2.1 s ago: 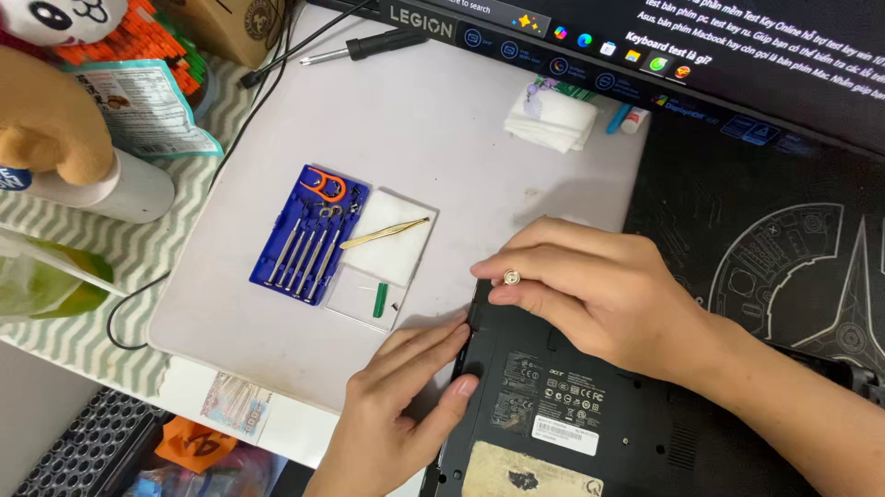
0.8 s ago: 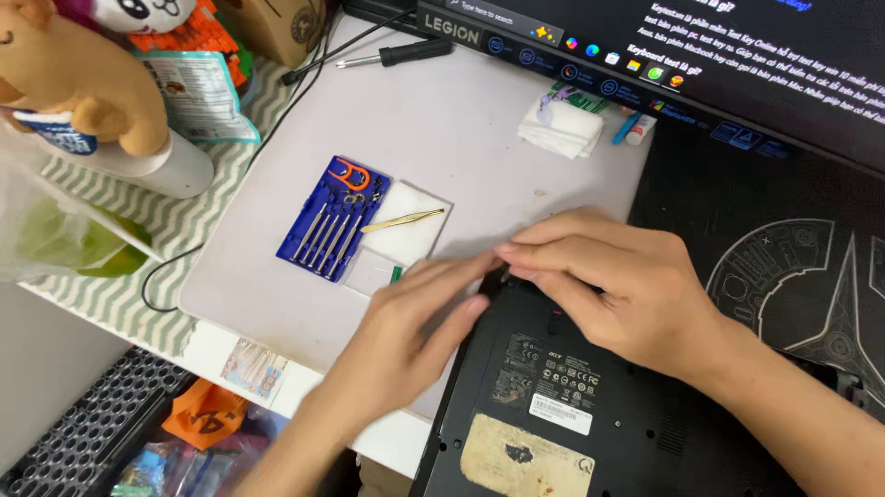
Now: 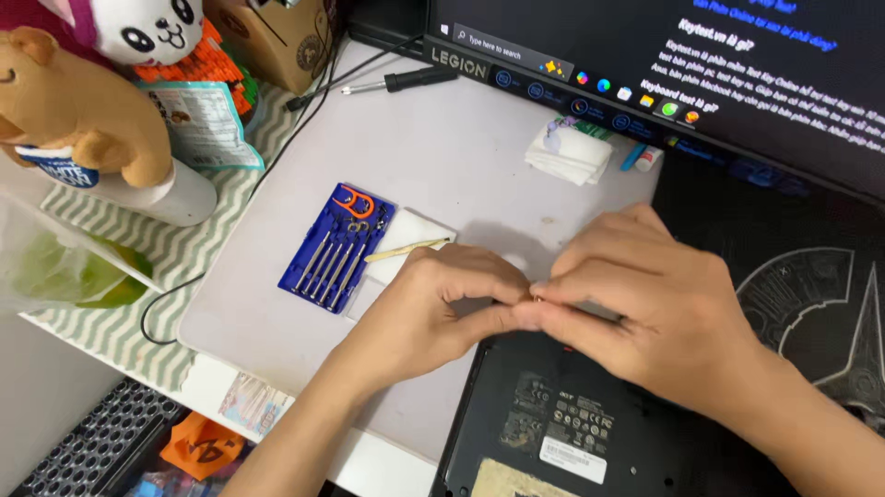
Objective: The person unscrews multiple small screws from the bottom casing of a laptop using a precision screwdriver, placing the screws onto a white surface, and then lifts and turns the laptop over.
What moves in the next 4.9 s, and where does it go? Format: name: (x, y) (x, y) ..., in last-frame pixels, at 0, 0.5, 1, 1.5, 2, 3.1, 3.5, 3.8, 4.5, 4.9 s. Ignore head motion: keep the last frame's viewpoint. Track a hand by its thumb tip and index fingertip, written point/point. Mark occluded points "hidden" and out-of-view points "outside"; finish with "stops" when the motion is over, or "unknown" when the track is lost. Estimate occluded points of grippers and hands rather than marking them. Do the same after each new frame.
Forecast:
black Acer laptop with stickers on its underside: (657, 463) (657, 463) (657, 463) (657, 463) (657, 463) (659, 465) (652, 430) (662, 411) (671, 416) (671, 416)
silver precision screwdriver: (534, 298) (528, 289) (527, 294) (543, 291) (564, 253) hidden hidden outside (510, 424) (492, 423)
left hand: (544, 321)/(531, 324) (526, 302)/(544, 306) (513, 293)/(518, 267) (477, 230)/(497, 263) (476, 230)/(488, 223) (424, 471)/(460, 391) (438, 431)/(485, 343) (464, 409)/(491, 317) (440, 402)/(474, 403) (435, 394)/(465, 388)
right hand: (518, 314)/(543, 301) (534, 291)/(521, 278) (523, 303)/(523, 283) (543, 293)/(542, 283) (580, 250)/(568, 240) outside (875, 486)/outside outside (500, 433)/(490, 422) (493, 425)/(480, 428)

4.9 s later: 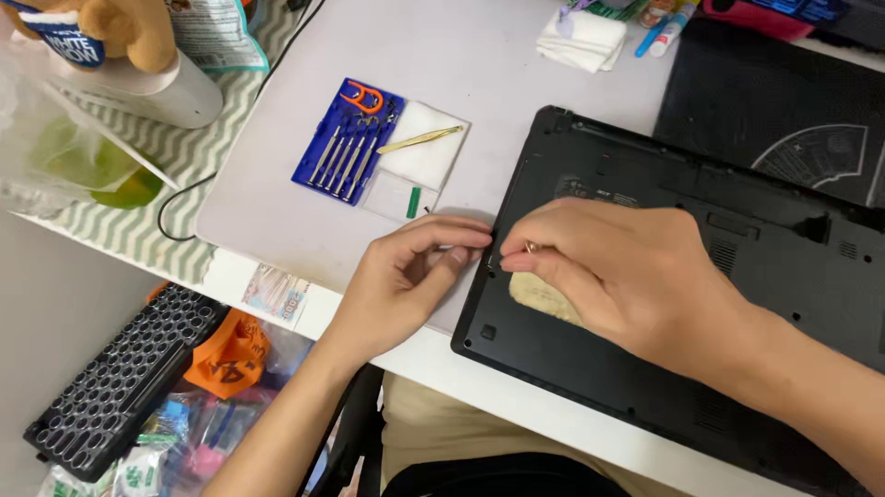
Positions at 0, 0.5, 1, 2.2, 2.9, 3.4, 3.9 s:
silver precision screwdriver: (524, 250) (502, 255) (496, 269) hidden hidden hidden hidden
left hand: (462, 253)/(491, 244) (472, 275)/(495, 265) (506, 287)/(501, 276) (492, 285)/(521, 270) (537, 298)/(478, 278) (541, 320)/(496, 251) (514, 286)/(520, 241)
right hand: (526, 248)/(512, 258) (494, 269)/(512, 270) (501, 276)/(493, 277) (509, 247)/(589, 268) (473, 272)/(554, 280) (475, 271)/(541, 292) (488, 249)/(540, 265)

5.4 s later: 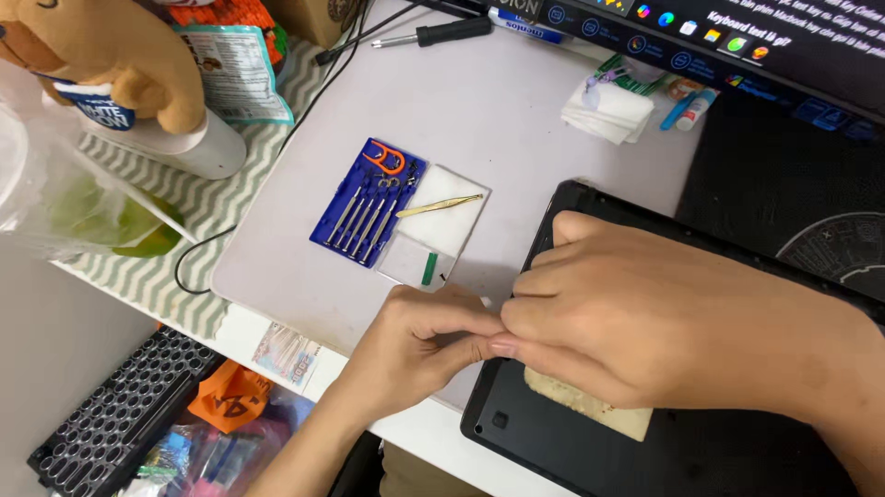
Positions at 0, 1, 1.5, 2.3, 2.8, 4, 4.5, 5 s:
left hand: (512, 346)/(514, 344) (520, 354)/(510, 340) (502, 401)/(523, 394) outside/(475, 480) (470, 496)/(490, 475) (496, 485)/(494, 475) (491, 470)/(463, 472) (494, 492)/(470, 473)
right hand: (501, 357)/(575, 359) (497, 351)/(590, 347) (511, 389)/(561, 383) (464, 485)/(546, 490) (523, 422)/(555, 479) (476, 454)/(560, 465) (469, 454)/(552, 471) (489, 441)/(549, 476)

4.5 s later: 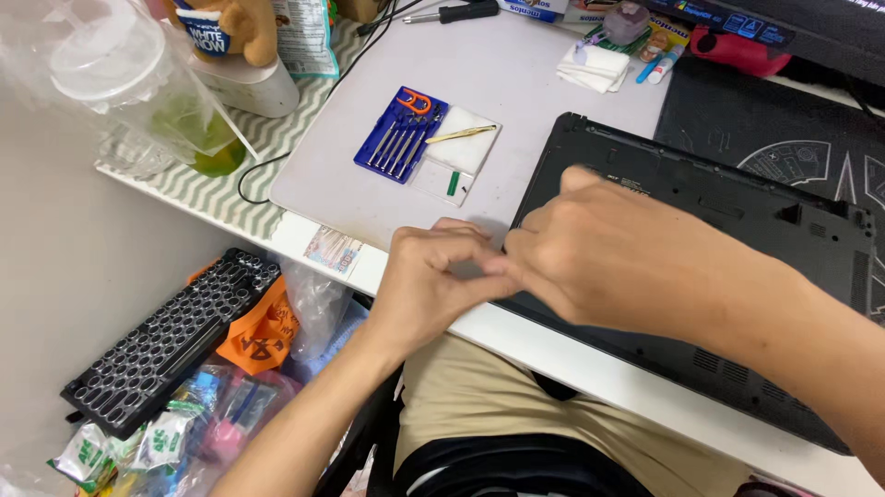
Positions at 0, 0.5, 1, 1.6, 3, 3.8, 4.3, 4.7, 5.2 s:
silver precision screwdriver: hidden hidden hidden hidden (528, 263) (741, 340) hidden hidden hidden
left hand: (521, 278)/(500, 277) (526, 278)/(507, 266) (533, 288)/(487, 276) (518, 277)/(526, 285) (503, 264)/(526, 259) (596, 324)/(612, 309) (683, 336)/(695, 337) (687, 356)/(690, 356) (674, 345)/(648, 350)
right hand: (503, 267)/(568, 274) (520, 245)/(566, 268) (492, 266)/(553, 274) (510, 250)/(561, 270) (530, 243)/(588, 255) (759, 350)/(767, 351) (737, 335)/(785, 387) (769, 338)/(741, 391) (793, 353)/(802, 382)

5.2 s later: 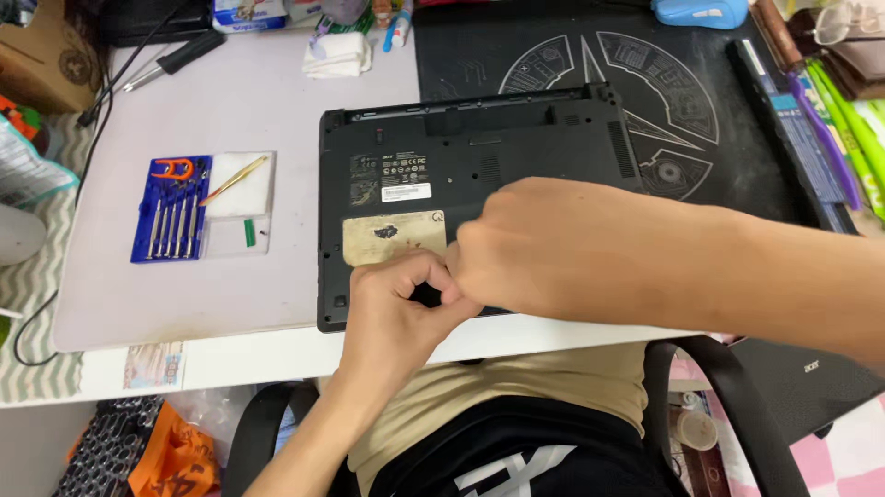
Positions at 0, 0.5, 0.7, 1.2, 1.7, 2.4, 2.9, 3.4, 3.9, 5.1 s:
silver precision screwdriver: hidden (464, 291) (462, 297) hidden hidden hidden hidden hidden (511, 247) (616, 278)
left hand: (477, 290)/(449, 310) (432, 290)/(410, 317) (461, 292)/(462, 300) (463, 295)/(482, 303) (492, 309)/(475, 310) (484, 285)/(475, 250) (485, 294)/(469, 275) (521, 320)/(460, 306) (510, 274)/(518, 257) (576, 253)/(583, 246)
right hand: (547, 254)/(548, 283) (441, 284)/(525, 273) (441, 290)/(521, 273) (447, 284)/(522, 274) (462, 270)/(533, 279) (457, 278)/(533, 276) (457, 281)/(539, 273) (476, 260)/(538, 274) (498, 284)/(509, 270) (624, 276)/(631, 273)

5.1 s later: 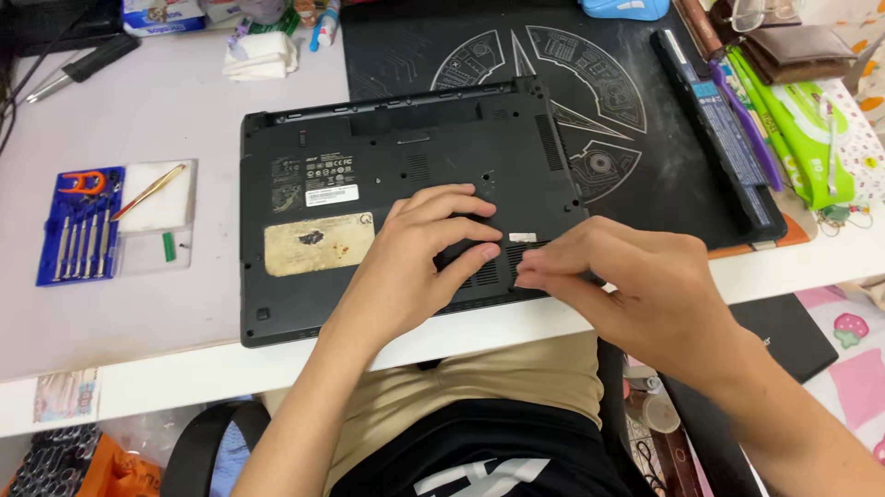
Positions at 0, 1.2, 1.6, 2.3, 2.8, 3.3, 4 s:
silver precision screwdriver: (521, 277) hidden hidden hidden hidden hidden (536, 264)
left hand: (494, 253)/(502, 246) (534, 295)/(532, 293) (537, 299)/(539, 289) (539, 289)/(550, 288) (538, 294)/(558, 290) (537, 295)/(556, 288) (571, 308)/(501, 284)
right hand: (530, 275)/(535, 272) (538, 272)/(508, 276) (547, 257)/(507, 259) (540, 263)/(509, 256) (547, 266)/(505, 252) (527, 280)/(493, 268) (517, 281)/(542, 276)

